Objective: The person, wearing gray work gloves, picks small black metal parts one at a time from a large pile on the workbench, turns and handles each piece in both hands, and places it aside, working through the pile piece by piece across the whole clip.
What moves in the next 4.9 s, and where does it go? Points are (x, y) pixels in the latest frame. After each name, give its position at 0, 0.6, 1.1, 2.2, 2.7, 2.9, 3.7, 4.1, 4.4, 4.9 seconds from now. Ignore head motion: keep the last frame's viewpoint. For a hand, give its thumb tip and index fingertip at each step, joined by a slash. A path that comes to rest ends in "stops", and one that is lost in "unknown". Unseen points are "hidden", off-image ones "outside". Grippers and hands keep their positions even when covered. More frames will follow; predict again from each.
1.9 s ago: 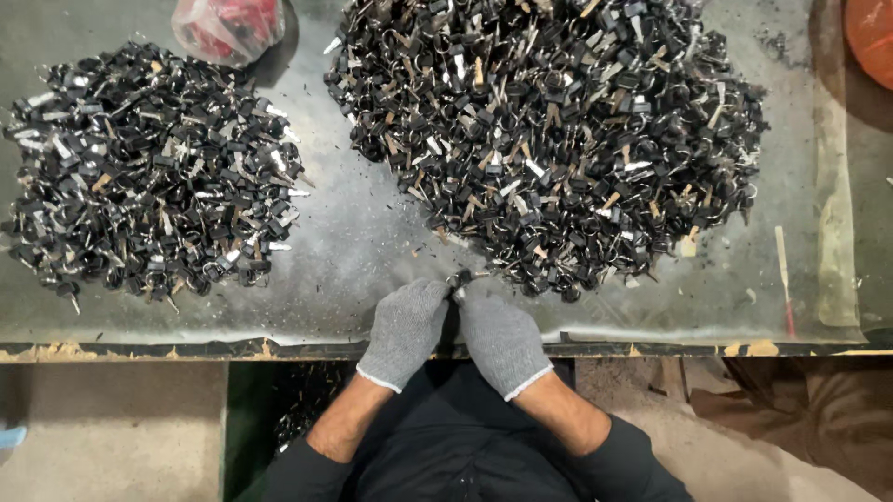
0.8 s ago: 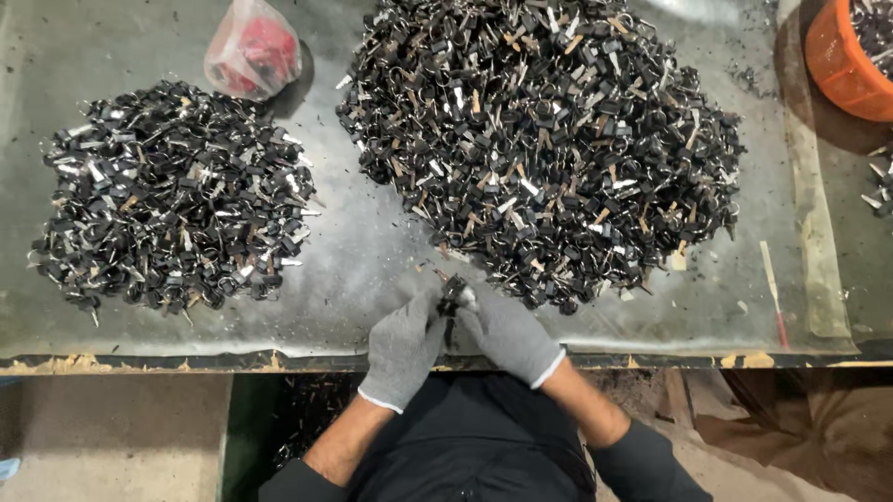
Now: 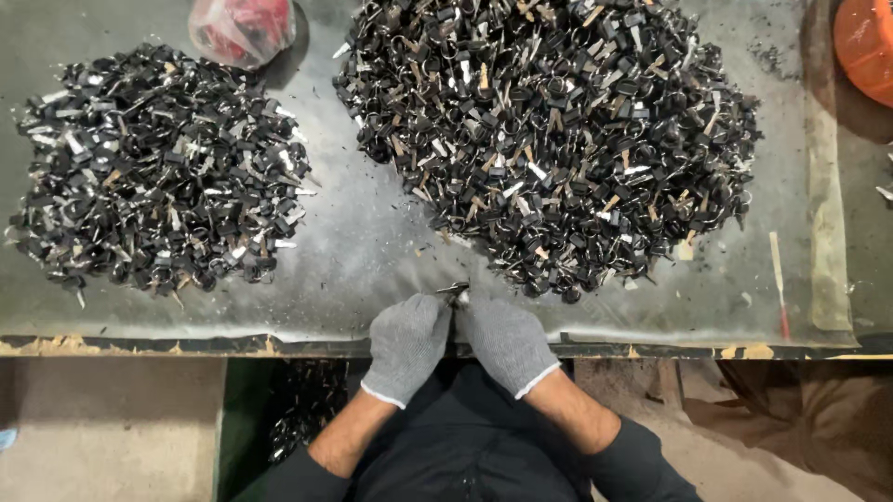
small metal trimming blade: (463, 297) (481, 289) (459, 296) (457, 293) (463, 287) (455, 293) (453, 300) (471, 307) (454, 304) (464, 300)
left hand: (446, 312)/(441, 308) (461, 292)/(459, 275) (440, 303)/(436, 293) (440, 300)/(441, 289) (441, 302)/(436, 293) (442, 303)/(441, 293) (436, 310)/(446, 280) (444, 308)/(433, 302) (442, 314)/(438, 311) (442, 308)/(436, 309)
right hand: (469, 315)/(488, 258) (487, 311)/(503, 306) (459, 313)/(466, 300) (460, 308)/(468, 297) (459, 305)/(466, 300) (463, 308)/(467, 282) (461, 314)/(467, 291) (473, 325)/(485, 315) (466, 308)/(476, 308) (467, 316)/(469, 312)

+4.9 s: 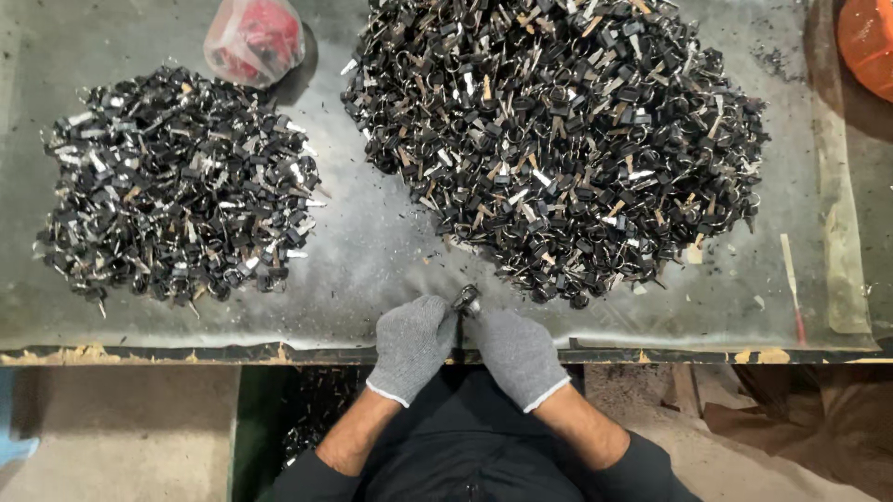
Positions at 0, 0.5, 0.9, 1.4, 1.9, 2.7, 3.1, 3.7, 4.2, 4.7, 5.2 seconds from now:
small metal trimming blade: (473, 307) (471, 299) (475, 312) (480, 319) (471, 304) (475, 304) (468, 305) (471, 315) (475, 305) (449, 339) (478, 308)
black-headed keys on a ring: (465, 296) (462, 291) (409, 283) hidden hidden hidden hidden hidden hidden hidden hidden
black-headed keys on a ring: hidden hidden hidden (465, 272) (465, 285) (474, 282) (468, 280) (462, 297) (468, 297) (469, 295) (464, 286)
left hand: (451, 315)/(445, 317) (448, 312)/(443, 315) (411, 295)/(405, 293) (465, 284)/(459, 263) (450, 313)/(453, 296) (453, 311)/(455, 294) (445, 316)/(459, 291) (448, 318)/(445, 316) (457, 317)/(449, 317) (462, 292)/(481, 273) (445, 304)/(446, 279)
right hand: (476, 323)/(477, 319) (475, 323)/(487, 281) (476, 331)/(487, 298) (483, 337)/(496, 307) (467, 325)/(483, 282) (494, 312)/(504, 271) (483, 322)/(485, 304) (481, 333)/(485, 314) (479, 322)/(488, 309) (453, 352)/(464, 340) (479, 325)/(483, 306)

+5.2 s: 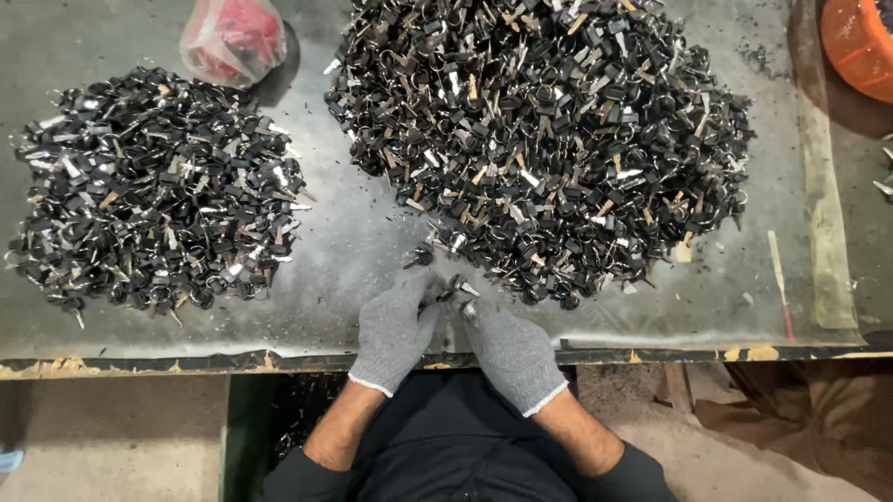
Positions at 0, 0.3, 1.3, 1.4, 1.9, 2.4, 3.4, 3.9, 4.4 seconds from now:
small metal trimming blade: (469, 310) (456, 300) (472, 284) (474, 288) (461, 300) (462, 296) (461, 308) (468, 300) (467, 308)
black-headed keys on a ring: (455, 287) (454, 286) (456, 277) (450, 281) (464, 283) (454, 281) (464, 292) (429, 278) (291, 252)
left hand: (436, 306)/(436, 280) (436, 306)/(441, 290) (435, 307)/(440, 285) (436, 304)/(438, 286) (435, 313)/(442, 285) (433, 307)/(436, 283) (444, 318)/(440, 316) (408, 292)/(402, 301) (411, 276)/(414, 237)
right hand: (470, 326)/(474, 307) (464, 310)/(477, 298) (478, 300)/(492, 289) (468, 314)/(474, 303) (476, 314)/(483, 295) (474, 311)/(476, 286) (482, 317)/(486, 308) (470, 321)/(484, 276) (467, 326)/(481, 268)

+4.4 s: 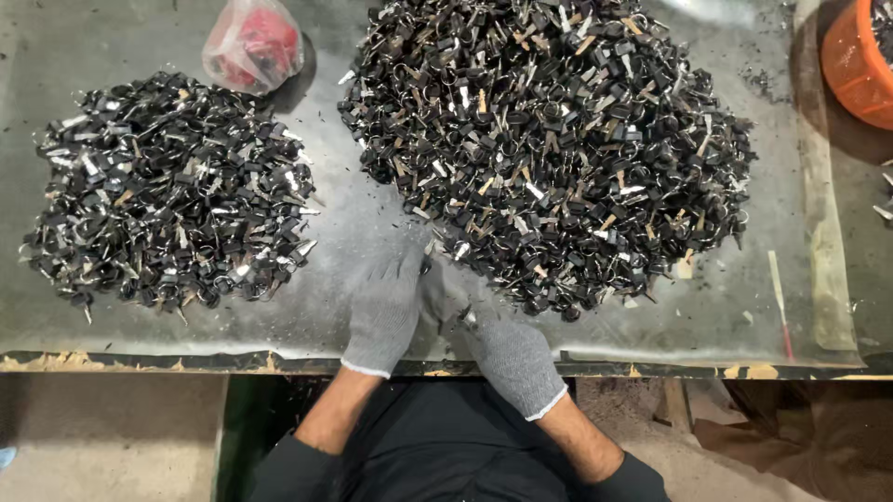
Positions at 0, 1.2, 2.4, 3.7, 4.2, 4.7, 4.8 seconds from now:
small metal trimming blade: (469, 318) (460, 313) hidden (471, 297) (458, 319) (459, 323) (464, 313)
black-headed keys on a ring: (423, 262) (461, 290) (454, 296) (454, 299) stops
left hand: (414, 283)/(418, 245) (437, 321)/(442, 306) (441, 318)/(441, 311) (436, 321)/(440, 294) (442, 330)/(435, 328) stops
right hand: (468, 336)/(483, 279) (469, 325)/(484, 289) (481, 309)/(485, 299) (462, 312)/(467, 294) (465, 330)/(481, 329) (455, 339)/(464, 327) (463, 332)/(476, 322)

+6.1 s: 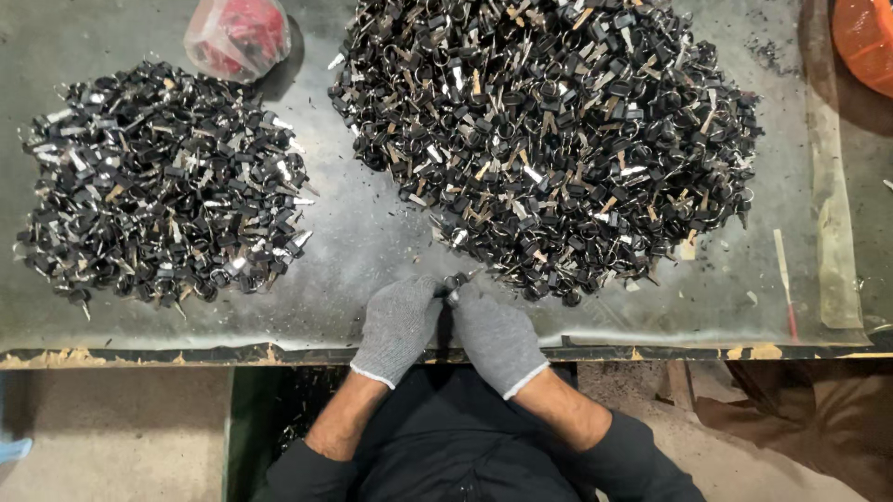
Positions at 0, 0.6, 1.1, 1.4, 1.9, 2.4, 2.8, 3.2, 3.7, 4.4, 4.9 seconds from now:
small metal trimming blade: (452, 297) (458, 291) (466, 284) (464, 311) (464, 299) (462, 298) (470, 300) (460, 291) stops
black-headed keys on a ring: (456, 280) (459, 281) (453, 285) (458, 291) (457, 290) (311, 242) stops
black-headed keys on a ring: hidden hidden hidden hidden hidden (453, 234) (462, 286) (444, 278) (458, 283) (456, 271) (461, 271)
left hand: (437, 301)/(437, 293) (438, 304)/(442, 285) (436, 305)/(434, 280) (442, 308)/(435, 304) (445, 312)/(437, 312) (440, 237)/(446, 219) (451, 301)/(454, 280) (442, 303)/(444, 285) (439, 306)/(446, 287) (437, 298)/(444, 286) (436, 308)/(445, 282)
right hand: (460, 311)/(474, 300) (468, 312)/(478, 309) (460, 303)/(468, 288) (477, 327)/(479, 314) (480, 317)/(488, 277) (465, 317)/(476, 298) (469, 321)/(475, 306) (452, 311)/(464, 293) (462, 317)/(479, 313) (475, 304)/(479, 278) (476, 302)/(482, 263)

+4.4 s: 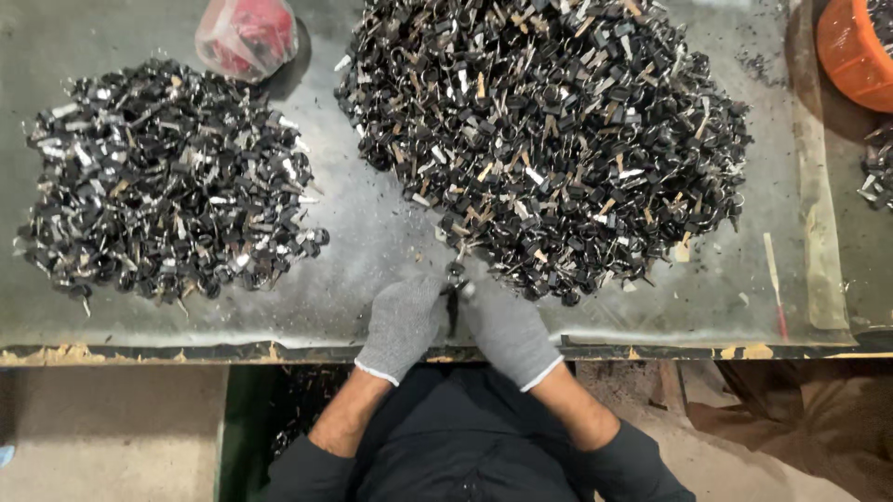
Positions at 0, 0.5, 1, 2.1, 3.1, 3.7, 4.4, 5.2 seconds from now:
small metal trimming blade: (467, 290) (463, 293) (455, 299) (462, 306) (455, 308) (464, 298) (469, 312) (460, 302)
black-headed keys on a ring: (455, 272) (460, 272) (458, 269) (455, 296) (452, 278) (456, 278) (466, 282) (449, 286)
left hand: (436, 299)/(443, 287) (435, 308)/(445, 283) (438, 305)/(451, 285) (444, 314)/(454, 290) (434, 316)/(448, 292) (439, 313)/(442, 292) (456, 286)/(459, 264) (436, 306)/(437, 294)
right hand: (473, 304)/(478, 279) (475, 303)/(481, 264) (467, 308)/(470, 282) (467, 325)/(475, 302) (463, 321)/(471, 314) (473, 313)/(478, 273) (466, 332)/(474, 324) (461, 321)/(473, 292)

